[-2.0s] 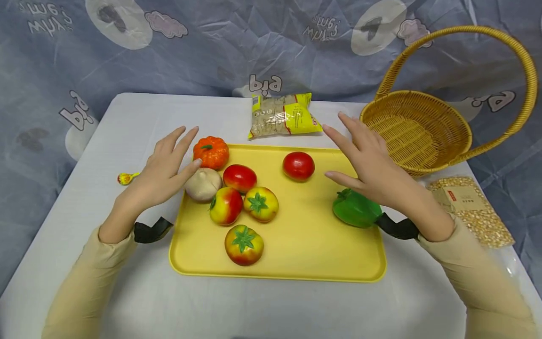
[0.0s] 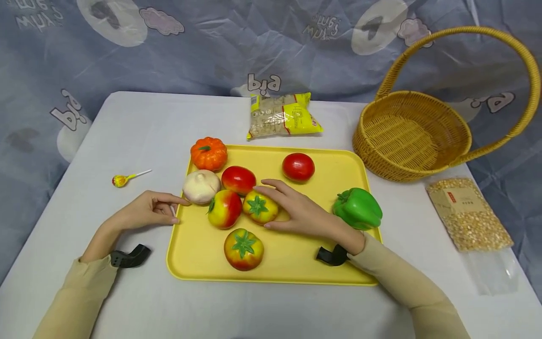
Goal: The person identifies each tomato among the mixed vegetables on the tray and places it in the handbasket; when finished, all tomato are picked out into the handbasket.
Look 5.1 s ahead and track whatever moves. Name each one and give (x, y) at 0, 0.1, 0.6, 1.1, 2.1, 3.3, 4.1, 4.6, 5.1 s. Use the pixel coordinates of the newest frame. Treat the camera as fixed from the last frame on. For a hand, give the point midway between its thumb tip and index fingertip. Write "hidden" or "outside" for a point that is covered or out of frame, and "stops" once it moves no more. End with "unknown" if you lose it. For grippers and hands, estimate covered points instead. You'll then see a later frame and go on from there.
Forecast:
yellow-red tomato with green leaves: (261, 205) (261, 206) (265, 206) (275, 200) (342, 156) (402, 122) (410, 129) stops
right hand: (265, 208) (264, 210) (269, 210) (279, 203) (350, 160) (409, 120) (421, 122) (427, 120) (432, 110)

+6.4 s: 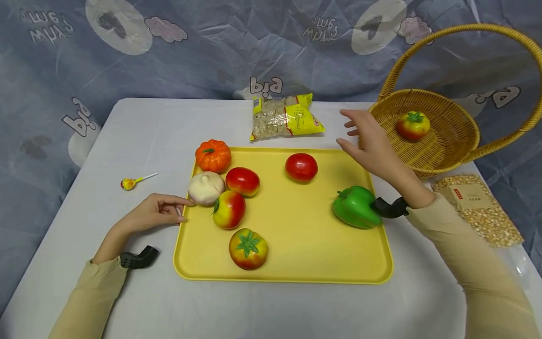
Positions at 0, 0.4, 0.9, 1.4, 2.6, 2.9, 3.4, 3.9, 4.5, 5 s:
red tomato: (302, 167) (302, 167) (302, 167) (300, 166) (353, 137) (370, 132) (390, 128) (395, 131) (398, 130) (399, 128)
green bell pepper: (357, 207) (337, 205) (320, 203) stops
right hand: (346, 126) (318, 143) (303, 160) (300, 164) (355, 134) (373, 127) (394, 121) (399, 122) (405, 119) (409, 117)

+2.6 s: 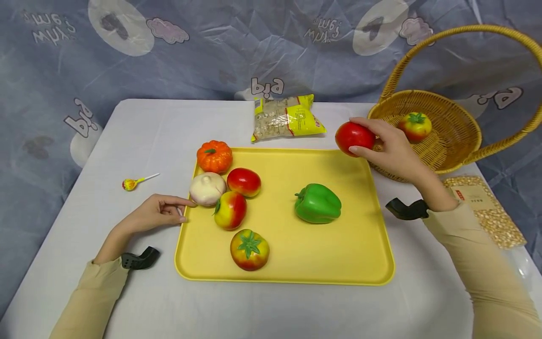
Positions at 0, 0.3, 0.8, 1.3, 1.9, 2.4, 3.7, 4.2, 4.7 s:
red tomato: (355, 137) (371, 133) (392, 129) (397, 132) stops
right hand: (357, 135) (374, 128) (396, 122) (401, 123) (407, 120) (410, 118) (406, 122) (380, 139) (346, 165)

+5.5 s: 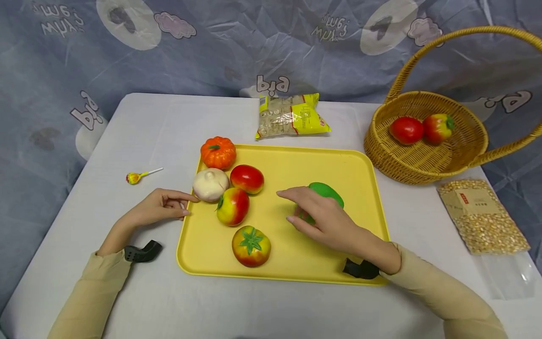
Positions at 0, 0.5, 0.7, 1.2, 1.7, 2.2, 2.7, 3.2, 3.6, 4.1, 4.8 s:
yellow-red tomato with green leaves: (252, 247) (252, 247) (252, 247) (252, 246) (253, 249) (264, 248) (286, 235) (322, 204) (349, 178) (387, 150) (411, 141)
right hand: (289, 207) (267, 228) (260, 236) (250, 252) (253, 261) (263, 259) (286, 246) (322, 212) (353, 183) (392, 151) (416, 137)

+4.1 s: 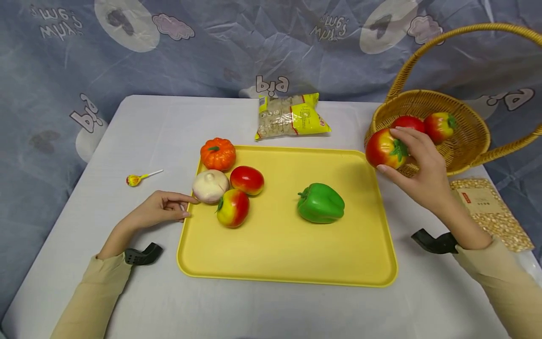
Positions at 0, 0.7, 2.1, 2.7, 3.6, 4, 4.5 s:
yellow-red tomato with green leaves: (387, 150) (412, 140) (404, 134) stops
right hand: (392, 151) (416, 136) (409, 126) (420, 125) (410, 126) (384, 131) (345, 143)

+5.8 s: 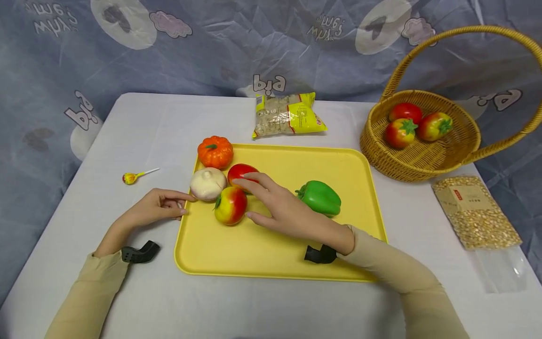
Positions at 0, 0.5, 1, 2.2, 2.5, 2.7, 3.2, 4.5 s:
yellow-red tomato with green leaves: (230, 205) (230, 207) (228, 214) (279, 191) (311, 179) (336, 169) (389, 150) (417, 142)
right hand: (245, 199) (233, 206) (228, 220) (282, 198) (317, 185) (344, 175) (397, 152) (426, 137)

